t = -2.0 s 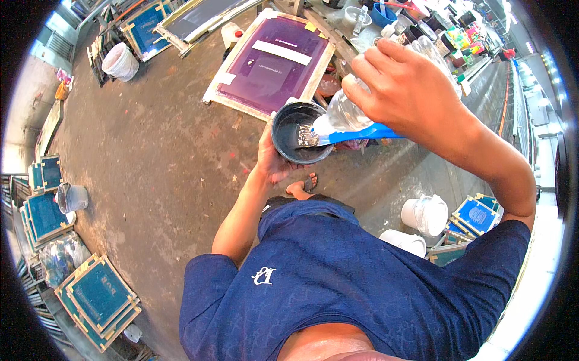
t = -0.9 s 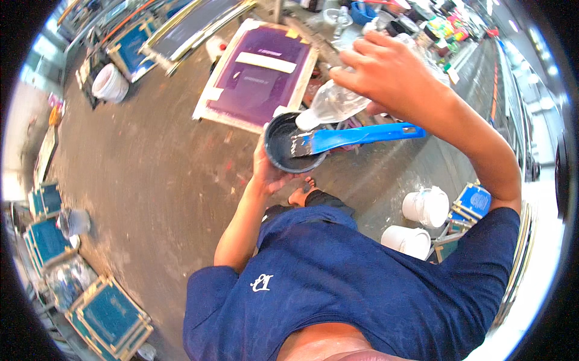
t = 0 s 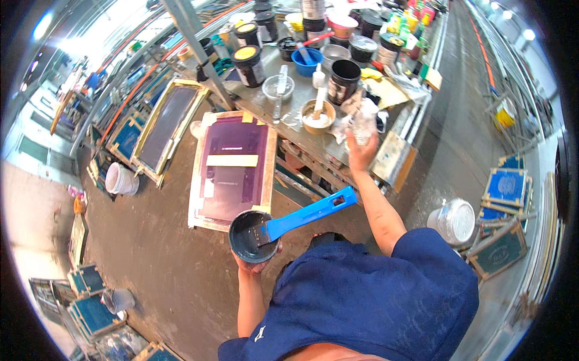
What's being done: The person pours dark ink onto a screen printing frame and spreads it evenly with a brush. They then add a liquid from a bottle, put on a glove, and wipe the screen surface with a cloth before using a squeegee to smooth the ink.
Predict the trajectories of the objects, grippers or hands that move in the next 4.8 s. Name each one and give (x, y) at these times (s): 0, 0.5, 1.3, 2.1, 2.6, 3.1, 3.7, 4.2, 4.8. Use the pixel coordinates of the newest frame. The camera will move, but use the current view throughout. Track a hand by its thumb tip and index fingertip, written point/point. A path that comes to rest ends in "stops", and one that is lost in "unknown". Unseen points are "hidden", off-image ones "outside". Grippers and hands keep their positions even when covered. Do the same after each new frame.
black ink cup: (253, 236) (199, 256) (105, 246) (90, 143) (134, 90) (187, 62) (196, 51) stops
blue spatula: (305, 215) (233, 230) (106, 230) (96, 145) (123, 98) (168, 65) (179, 58) stops
left hand: (231, 234)/(259, 219) (193, 261)/(207, 245) (106, 251)/(116, 241) (90, 141)/(101, 142) (139, 82)/(145, 93) (193, 60)/(197, 71) (182, 23)/(178, 32) (203, 39)/(210, 36) (222, 32)/(226, 31)
right hand: (345, 134)/(366, 127) (348, 147)/(382, 150) (111, 228)/(112, 224) (99, 147)/(101, 144) (125, 105)/(129, 104) (168, 76)/(172, 78) (175, 69)/(183, 77) (175, 58)/(177, 60) (213, 41)/(217, 44)

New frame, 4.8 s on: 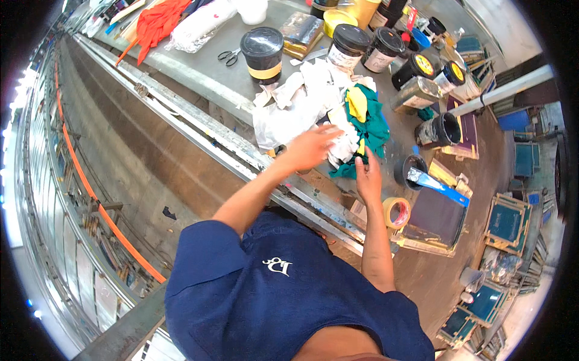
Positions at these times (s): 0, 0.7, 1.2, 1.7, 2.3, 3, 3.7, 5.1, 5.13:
clear plastic glove: (280, 122) (282, 121) (309, 135) (357, 156) (347, 186) (363, 197) (386, 199) (402, 203) (402, 203)
left hand: (330, 147)/(338, 132) (258, 118)/(267, 113) (326, 130)/(322, 124) (408, 117)/(389, 106) (353, 206)/(334, 198) (350, 206)/(342, 199) (363, 241)/(363, 235) (365, 244)/(366, 238) (364, 245)/(365, 239)
right hand: (359, 159)/(367, 148) (323, 185)/(323, 173) (318, 206)/(331, 184) (385, 175)/(398, 171) (338, 222)/(345, 213) (373, 227)/(380, 230) (383, 226)/(385, 212) (448, 225)/(448, 174) (448, 224)/(447, 173)

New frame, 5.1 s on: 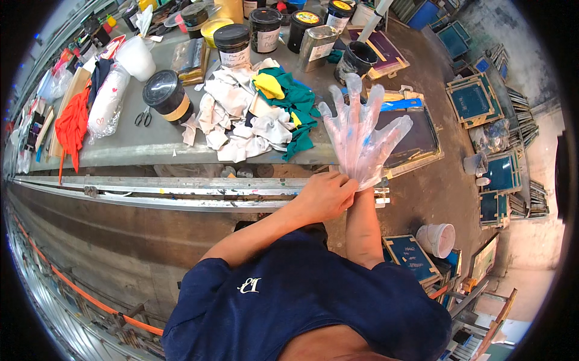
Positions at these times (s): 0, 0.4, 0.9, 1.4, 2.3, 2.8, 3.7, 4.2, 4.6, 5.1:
clear plastic glove: (361, 140) (354, 150) (314, 123) (274, 142) (338, 88) (331, 118) (379, 47) (352, 58) (366, 46) (360, 42)
small white rag: hidden hidden hidden (247, 138) (300, 87) (306, 121) (354, 45) (350, 42) (346, 39) (342, 37)
green cloth scrap: (299, 143) (299, 143) (299, 143) (299, 143) (299, 143) (291, 116) (366, 57) (341, 64) (355, 56) (353, 51)
left hand: (352, 197)/(349, 192) (353, 209)/(349, 203) (261, 183)/(259, 184) (220, 171)/(219, 173) (218, 173)/(218, 174) (215, 173)/(215, 175) (246, 202)/(246, 203) (277, 282)/(281, 285) (288, 292)/(293, 294) (324, 277)/(328, 276)
right hand: (412, 128)/(380, 87) (383, 119)/(344, 93) (287, 116)/(290, 112) (249, 146)/(247, 140) (306, 93)/(306, 90) (299, 121)/(298, 115) (363, 50)/(354, 50) (342, 65)/(340, 66) (356, 50)/(348, 49) (346, 42)/(339, 42)

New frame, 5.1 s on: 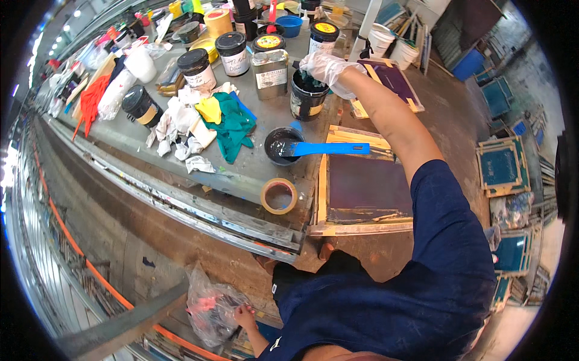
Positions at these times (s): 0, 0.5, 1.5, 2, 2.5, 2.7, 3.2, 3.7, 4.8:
clear plastic glove: (330, 70) (321, 77) (327, 72) (333, 57) (356, 60) (397, 89) (402, 167) (377, 212) (386, 167)
small white rag: (306, 64) (298, 77) (303, 79) (314, 73) (332, 63) (369, 87) (370, 176) (357, 193) (373, 169)
wooden squeegee: hidden hidden (409, 152) (409, 152) (409, 152) (409, 152) (409, 152) (409, 152) (375, 229)
left hand: (242, 304)/(247, 306) (303, 331)/(307, 332) (286, 317)/(290, 317) (282, 315)/(287, 316) (275, 312)/(279, 314) (274, 305)/(279, 307) (334, 280)/(336, 281) (409, 161)/(411, 153) (381, 243)/(373, 238)
right hand: (310, 70)/(305, 69) (305, 84)/(299, 86) (306, 81)/(304, 82) (306, 67)/(308, 69) (326, 53)/(324, 60) (366, 78)/(361, 84) (379, 169)/(374, 161) (362, 207)/(357, 205) (371, 171)/(370, 172)

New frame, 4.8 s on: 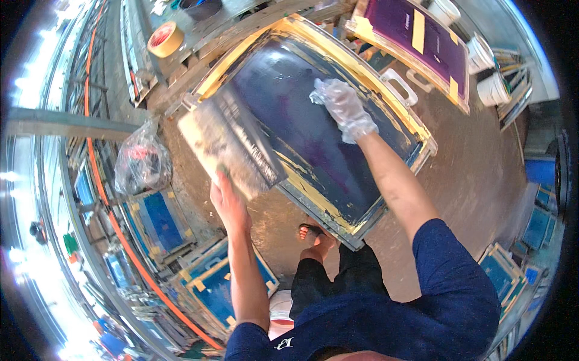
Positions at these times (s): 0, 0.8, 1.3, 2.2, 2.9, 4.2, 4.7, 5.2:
clear plastic glove: (346, 108) (323, 80) (292, 79) (346, 68) (381, 134) (394, 112) (320, 60) (296, 64)
small white rag: (318, 92) (286, 87) (257, 94) (316, 80) (357, 161) (351, 121) (286, 57) (263, 71)
wooden squeegee: (231, 144) (303, 232) (299, 235) (294, 231) (290, 236) (290, 234) (291, 237) (297, 238)
left hand: (223, 169)/(232, 163) (311, 250)/(307, 243) (313, 252)/(302, 245) (312, 249)/(307, 240) (308, 254)/(299, 246) (305, 252)/(294, 246) (306, 256)/(298, 252) (311, 254)/(302, 252)
right hand: (317, 95)/(318, 98) (297, 94)/(280, 96) (277, 100)/(260, 104) (326, 92)/(318, 92) (361, 152)/(353, 157) (364, 109)/(357, 101) (309, 80)/(306, 82) (272, 61)/(271, 62)

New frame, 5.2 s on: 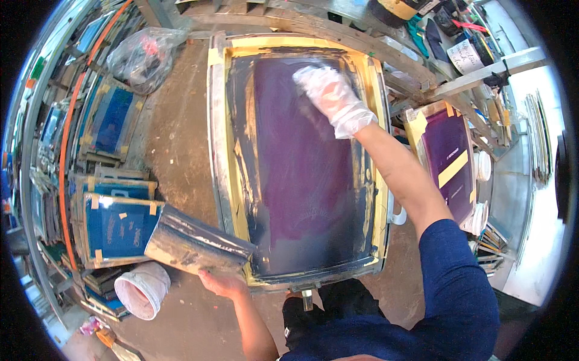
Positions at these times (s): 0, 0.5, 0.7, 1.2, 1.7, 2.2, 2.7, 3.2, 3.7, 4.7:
clear plastic glove: (337, 99) (361, 74) (345, 72) (297, 68) (332, 126) (319, 205) (312, 205) (283, 171) (375, 237) (319, 269)
small white rag: (304, 78) (348, 56) (331, 52) (282, 46) (285, 102) (275, 205) (269, 197) (241, 160) (337, 241) (277, 269)
wooden squeegee: (199, 244) (203, 246) (203, 246) (203, 242) (199, 235) (199, 230) (193, 257) (195, 265) (193, 263) (197, 254)
left hand: (200, 270)/(194, 258) (205, 273)/(201, 262) (203, 274)/(201, 259) (206, 273)/(202, 258) (203, 267)/(202, 254) (203, 263)/(207, 250) (196, 286)/(195, 268) (203, 293)/(196, 279) (197, 290)/(191, 272) (200, 281)/(203, 268)
right hand: (320, 77)/(318, 77) (353, 54)/(354, 57) (336, 49)/(336, 53) (278, 45)/(278, 50) (296, 100)/(288, 84) (287, 198)/(280, 193) (276, 195)/(266, 187) (250, 168)/(242, 162) (341, 241)/(338, 240) (284, 264)/(282, 263)

